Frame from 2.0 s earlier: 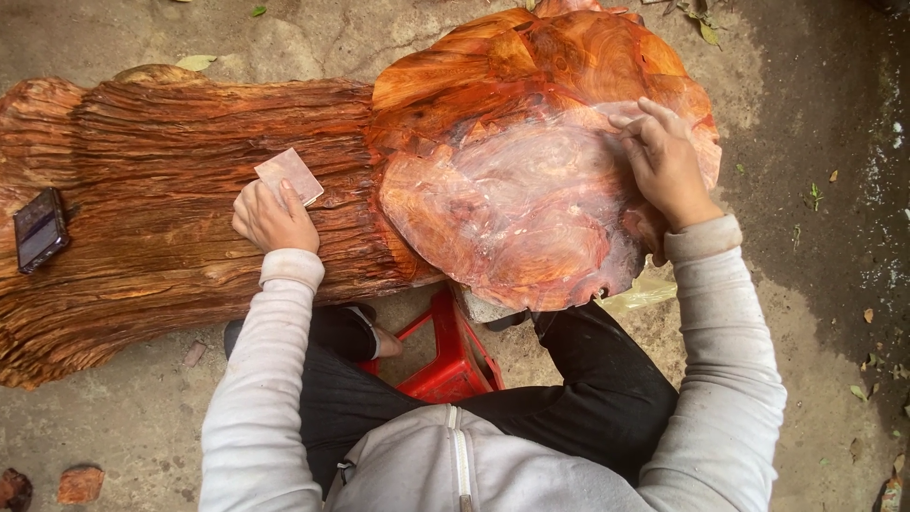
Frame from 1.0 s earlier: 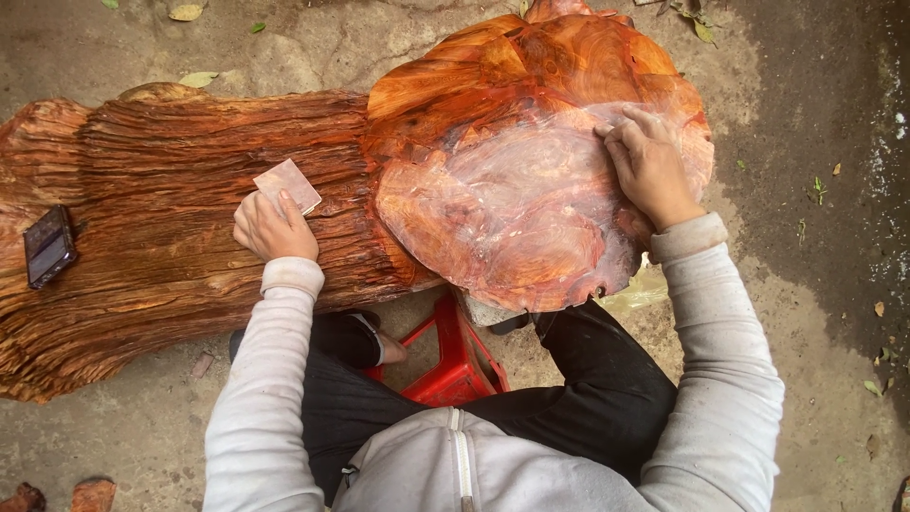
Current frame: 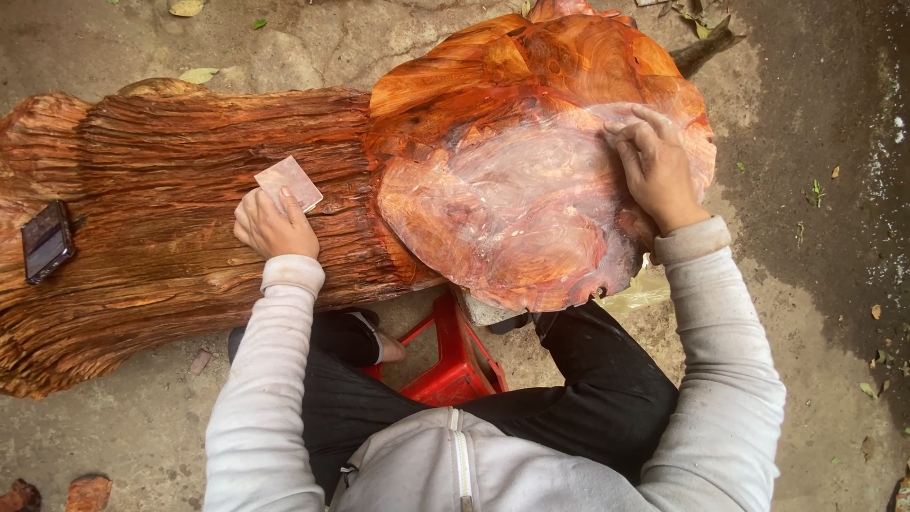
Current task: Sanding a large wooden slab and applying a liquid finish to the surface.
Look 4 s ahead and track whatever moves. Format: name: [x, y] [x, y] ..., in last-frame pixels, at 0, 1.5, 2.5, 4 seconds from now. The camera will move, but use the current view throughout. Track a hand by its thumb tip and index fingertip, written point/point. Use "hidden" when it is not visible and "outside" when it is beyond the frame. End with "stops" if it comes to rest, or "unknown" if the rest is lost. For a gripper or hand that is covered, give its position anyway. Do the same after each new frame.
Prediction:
left hand: [283, 192]/[272, 199] [283, 192]/[273, 198] [273, 190]/[249, 189] [278, 191]/[264, 199]
right hand: [615, 142]/[619, 144] [614, 143]/[617, 146] [747, 173]/[748, 172] [728, 232]/[743, 228]

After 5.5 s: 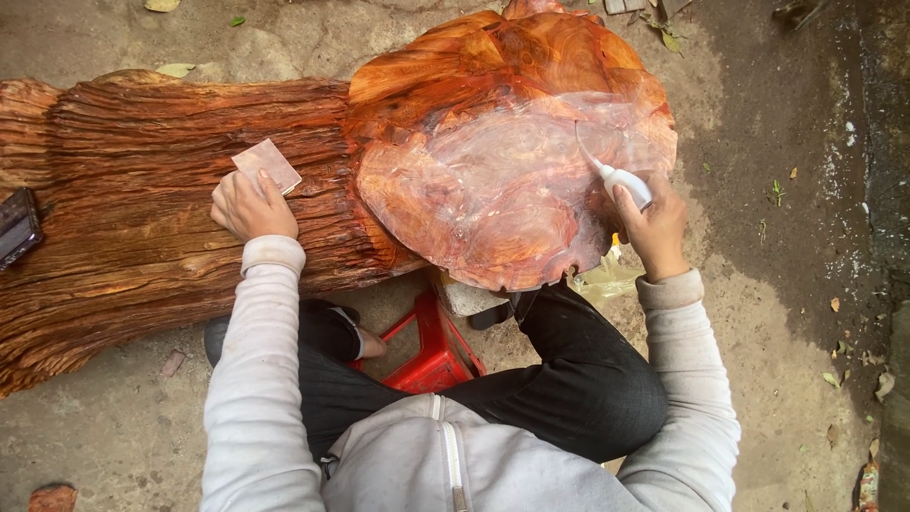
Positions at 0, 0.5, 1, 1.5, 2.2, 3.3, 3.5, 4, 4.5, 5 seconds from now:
pinkish square of sandpaper: [267, 168] [267, 168] [268, 168] [267, 166] [260, 165] [262, 162] [293, 146] [266, 165] stops
white glue bottle with long nozzle: [626, 186] [623, 185] [608, 181] [606, 178] [691, 210] hidden hidden hidden hidden hidden
worn folded piece of sandpaper: hidden hidden hidden hidden hidden hidden hidden [704, 213] [556, 125] [604, 103]
left hand: [260, 173]/[250, 181] [261, 174]/[251, 183] [261, 173]/[251, 182] [262, 172]/[251, 180] [256, 170]/[240, 175] [260, 178]/[250, 161] [285, 153]/[279, 156] [261, 173]/[255, 183] stops
right hand: [617, 188]/[626, 178] [614, 187]/[626, 176] [599, 185]/[611, 174] [598, 182]/[610, 170] [689, 206]/[698, 210] [574, 255]/[601, 232] [607, 236]/[619, 223] [702, 218]/[694, 201] [554, 131]/[543, 112] [606, 119]/[586, 105]

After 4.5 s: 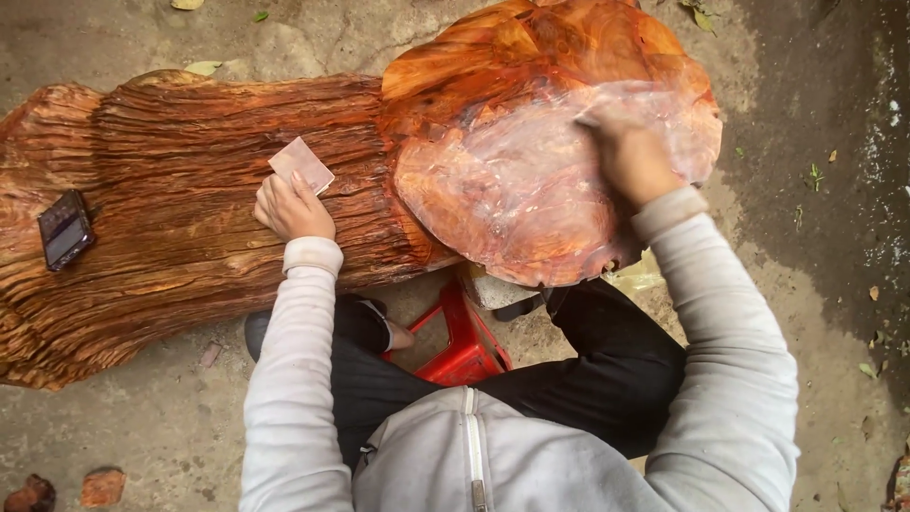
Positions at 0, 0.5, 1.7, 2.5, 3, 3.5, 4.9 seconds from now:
worn folded piece of sandpaper: [591, 119] [644, 96] [555, 138] [572, 134] [592, 121] [600, 127] [603, 123]
right hand: [589, 125]/[578, 106] [646, 113]/[624, 98] [555, 148]/[538, 127] [566, 147]/[557, 129] [607, 122]/[601, 100] [615, 124]/[635, 104] [602, 132]/[590, 107]

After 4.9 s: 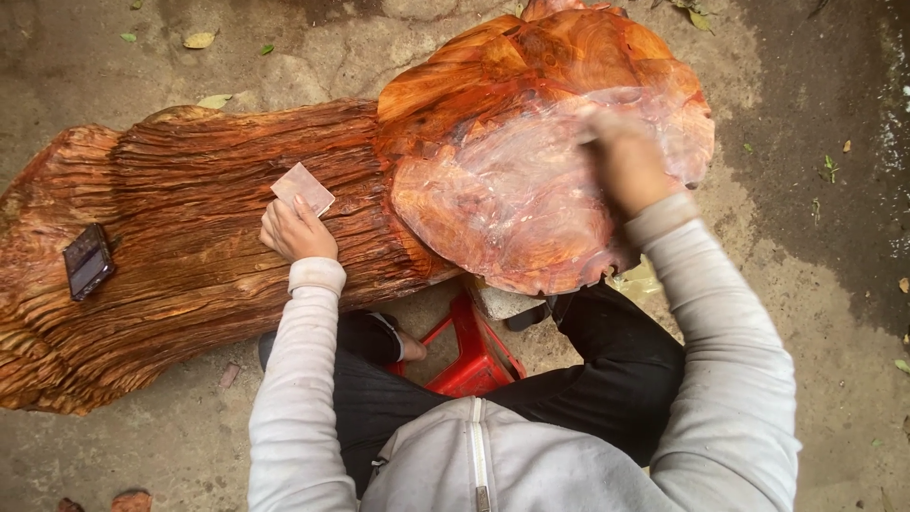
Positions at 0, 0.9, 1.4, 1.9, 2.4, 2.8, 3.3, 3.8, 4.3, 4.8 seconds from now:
worn folded piece of sandpaper: [596, 129] [616, 121] [577, 144] [642, 104] [539, 135] [535, 140] [621, 108] [631, 97] [553, 126] [641, 104]
right hand: [595, 138]/[582, 114] [607, 126]/[599, 116] [585, 156]/[565, 134] [646, 123]/[635, 102] [545, 155]/[530, 143] [544, 157]/[527, 146] [619, 124]/[617, 108] [630, 116]/[624, 99] [560, 149]/[543, 138] [648, 111]/[652, 105]

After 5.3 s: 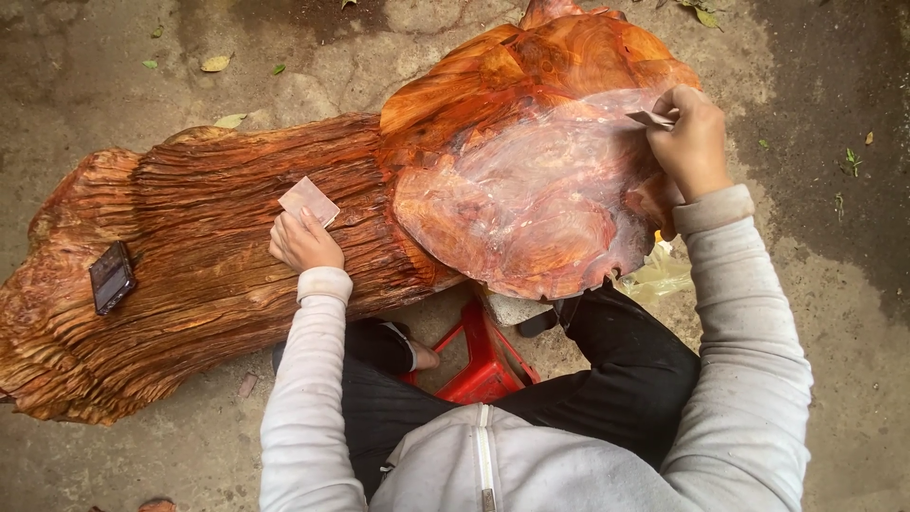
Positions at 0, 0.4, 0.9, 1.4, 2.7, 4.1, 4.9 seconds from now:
worn folded piece of sandpaper: [651, 118] [641, 125] [552, 139] [556, 132] [621, 118] [618, 121] [610, 138]
right hand: [662, 125]/[659, 118] [645, 135]/[635, 123] [556, 145]/[554, 134] [552, 140]/[547, 128] [623, 123]/[611, 107] [612, 125]/[611, 125] [600, 145]/[597, 143]

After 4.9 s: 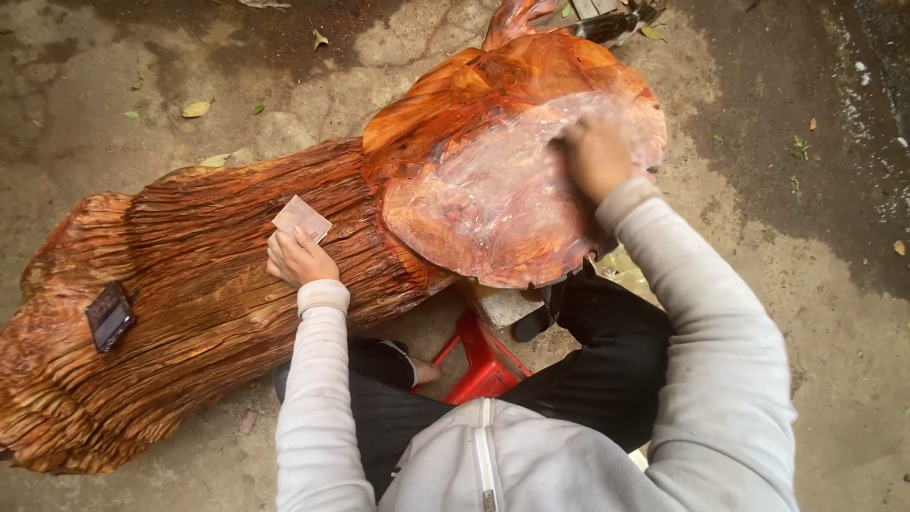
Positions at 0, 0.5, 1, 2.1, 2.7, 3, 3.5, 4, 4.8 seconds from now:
pinkish square of sandpaper: [301, 222] [353, 217] [520, 187] [595, 115] [585, 118] [503, 153] [582, 108] [553, 125] [536, 119]
worn folded piece of sandpaper: [572, 135] [543, 215] stops
left hand: [295, 228]/[289, 235] [341, 228]/[338, 221] [430, 232]/[430, 225] [317, 238]/[307, 223] stops
right hand: [565, 143]/[562, 142] [482, 243]/[473, 200] [519, 205]/[501, 186] [595, 127]/[580, 115] [588, 127]/[588, 127] [515, 161]/[499, 149] [585, 117]/[576, 102] [547, 138]/[552, 130] [518, 127]/[533, 130]

